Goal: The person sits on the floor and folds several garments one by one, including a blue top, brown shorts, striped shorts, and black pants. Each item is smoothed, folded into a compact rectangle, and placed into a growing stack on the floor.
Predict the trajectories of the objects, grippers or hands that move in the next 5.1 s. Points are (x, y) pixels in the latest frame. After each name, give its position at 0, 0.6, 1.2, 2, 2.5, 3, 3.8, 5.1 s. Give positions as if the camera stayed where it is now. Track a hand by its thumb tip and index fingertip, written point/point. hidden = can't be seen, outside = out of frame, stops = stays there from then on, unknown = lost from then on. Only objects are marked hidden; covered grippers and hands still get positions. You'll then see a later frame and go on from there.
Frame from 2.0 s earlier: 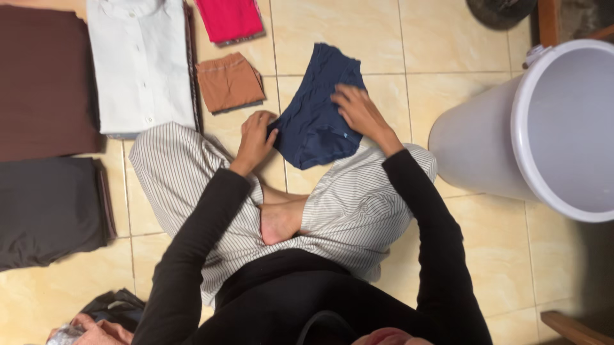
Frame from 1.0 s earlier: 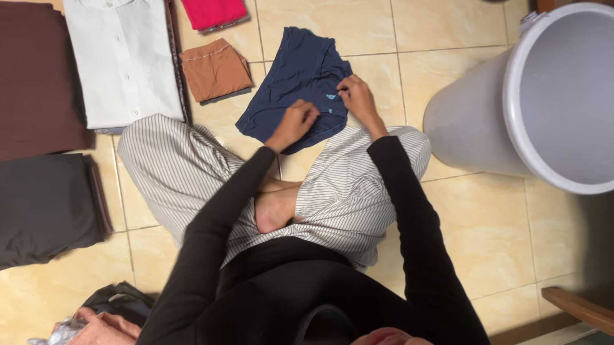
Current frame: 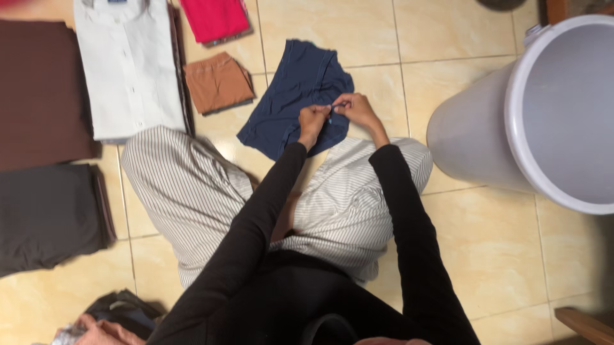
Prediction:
small light blue tag: (329, 107) (334, 111) (333, 113) (330, 115) (330, 112) (321, 111) (463, 195) hidden
left hand: (329, 107)/(328, 112) (331, 111)/(331, 115) (330, 113)/(328, 116) (330, 115)/(324, 117) (327, 113)/(322, 118) (319, 112)/(315, 116) (454, 182)/(458, 179) (330, 125)/(327, 123)
right hand: (337, 111)/(335, 105) (338, 110)/(339, 108) (338, 110)/(340, 109) (341, 110)/(341, 110) (343, 109)/(344, 109) (350, 105)/(348, 107) (337, 107)/(338, 107) (336, 121)/(338, 104)

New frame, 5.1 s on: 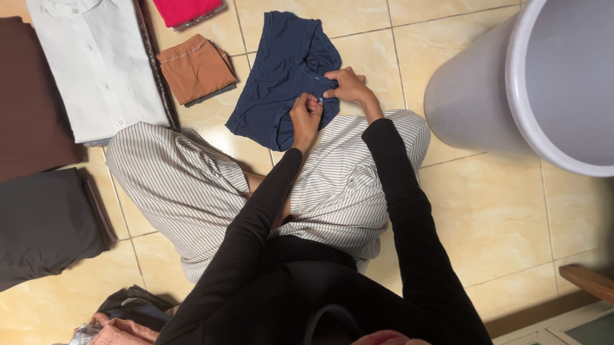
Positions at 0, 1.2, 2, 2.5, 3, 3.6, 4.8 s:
navy blue underwear: (285, 80) (281, 79) (281, 79) (281, 77) (281, 77) (284, 75) (294, 89)
left hand: (319, 104)/(315, 102) (320, 102)/(314, 98) (312, 100)/(308, 105) (318, 102)/(315, 101) (316, 97)/(312, 98) (310, 107)/(309, 106) (283, 74)/(290, 51)
right hand: (325, 98)/(325, 80) (322, 98)/(327, 94) (324, 99)/(327, 86) (325, 94)/(330, 78) (320, 94)/(325, 77) (330, 80)/(333, 70) (343, 69)/(335, 69)

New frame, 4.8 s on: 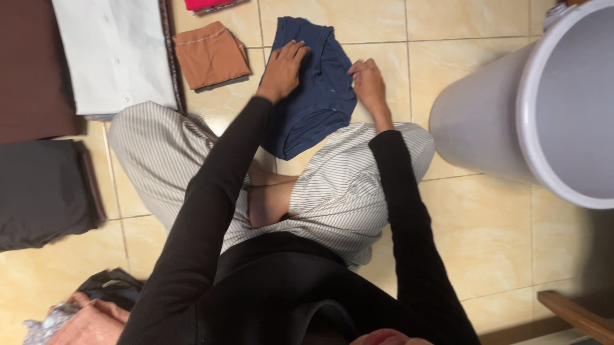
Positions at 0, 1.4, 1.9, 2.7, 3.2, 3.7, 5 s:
navy blue underwear: (307, 88) (301, 69) (302, 70) (307, 73) (308, 67) (308, 69) (314, 96)
left hand: (298, 72)/(308, 49) (255, 130)/(268, 106) (254, 122)/(265, 116) (282, 83)/(271, 58) (293, 97)/(292, 74) (295, 101)/(294, 73) (274, 94)/(282, 85)
right hand: (359, 74)/(351, 72) (309, 130)/(306, 125) (309, 135)/(307, 128) (330, 124)/(338, 102) (293, 95)/(307, 71) (348, 80)/(375, 75) (359, 80)/(361, 73)

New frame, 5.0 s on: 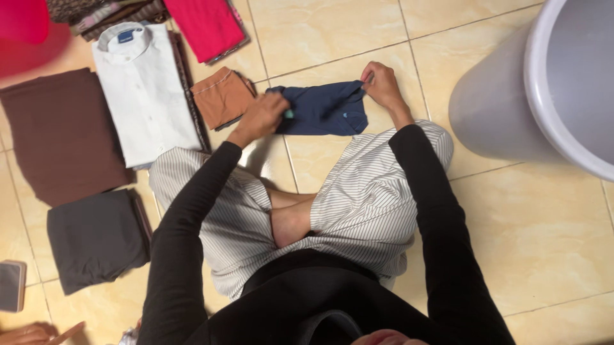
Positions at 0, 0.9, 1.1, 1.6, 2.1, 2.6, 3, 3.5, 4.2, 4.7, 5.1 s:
navy blue underwear: (319, 109) (310, 105) (310, 105) (312, 104) (306, 100) (302, 104) (311, 109) (310, 109) (301, 111) (304, 106) (306, 104)
left hand: (281, 116)/(286, 106) (264, 86)/(266, 78) (270, 82)/(266, 77) (309, 114)/(297, 88) (307, 105)/(305, 77) (334, 143)/(340, 118) (297, 116)/(317, 112) (298, 117)/(290, 111) (302, 129)/(287, 108) (315, 142)/(302, 137) (310, 137)/(302, 134)
right hand: (363, 85)/(363, 78) (353, 91)/(349, 75) (351, 85)/(352, 75) (332, 103)/(342, 75) (346, 95)/(347, 89) (347, 104)/(342, 90) (338, 82)/(338, 99) (322, 92)/(323, 87) (319, 106)/(313, 96) (329, 115)/(341, 105) (337, 99)/(343, 95)

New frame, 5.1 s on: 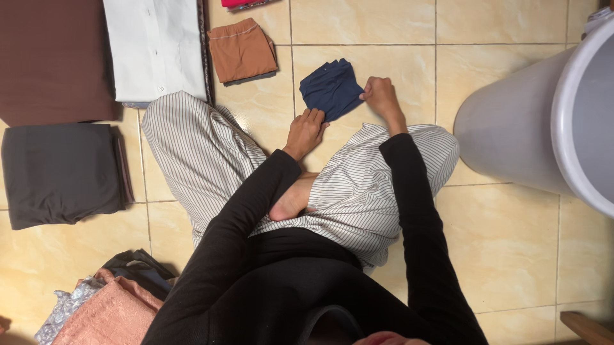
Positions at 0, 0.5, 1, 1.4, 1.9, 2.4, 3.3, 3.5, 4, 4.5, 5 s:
navy blue underwear: (331, 90) (325, 87) (327, 60) (318, 63) (242, 48) (238, 43) (242, 35) (245, 38) (262, 45) stops
lavender plastic bucket: (551, 120) (551, 120) (551, 120) (551, 120) (551, 120) (551, 120) (551, 120) (551, 120) (551, 120) outside outside
left hand: (327, 124)/(320, 119) (326, 125)/(319, 115) (303, 99)/(329, 98) (297, 62)/(298, 50) (226, 46)/(220, 26) (221, 44)/(203, 34) (261, 35)/(250, 2) (262, 37)/(250, 6) (297, 51)/(295, 29) (449, 156)/(461, 148) (592, 192)/outside
right hand: (361, 95)/(367, 92) (321, 132)/(316, 87) (350, 56)/(330, 53) (332, 80)/(320, 80) (329, 81)/(314, 71) (323, 86)/(311, 78) (321, 89)/(309, 84) (341, 73)/(313, 73) (338, 80)/(329, 65) (566, 151)/(568, 133) outside

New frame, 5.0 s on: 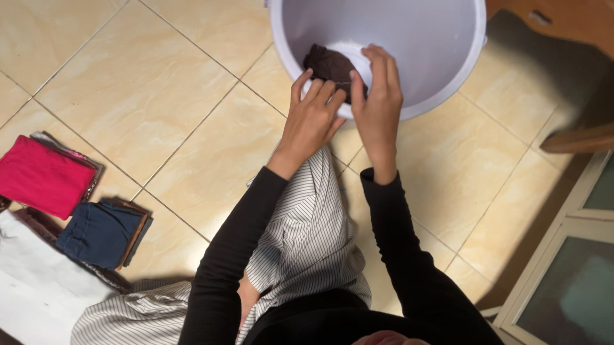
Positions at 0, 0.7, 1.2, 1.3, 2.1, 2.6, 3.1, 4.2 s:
brown underwear with white trim: (331, 67) (336, 65) (346, 65) (351, 62) (252, 110) (157, 156) (180, 185) (193, 178)
lavender plastic bucket: (379, 46) (390, 47) (393, 45) (392, 41) (350, 62) stops
left hand: (343, 120)/(345, 96) (339, 140)/(348, 126) (340, 140)/(351, 125) (342, 137)/(353, 121) (234, 137)/(209, 130) (132, 187)/(130, 187) (114, 140)/(106, 149) (187, 234)/(184, 216)
right hand: (358, 73)/(365, 55) (329, 56)/(317, 49) (344, 34)/(335, 27) (354, 19)/(353, 12) unknown

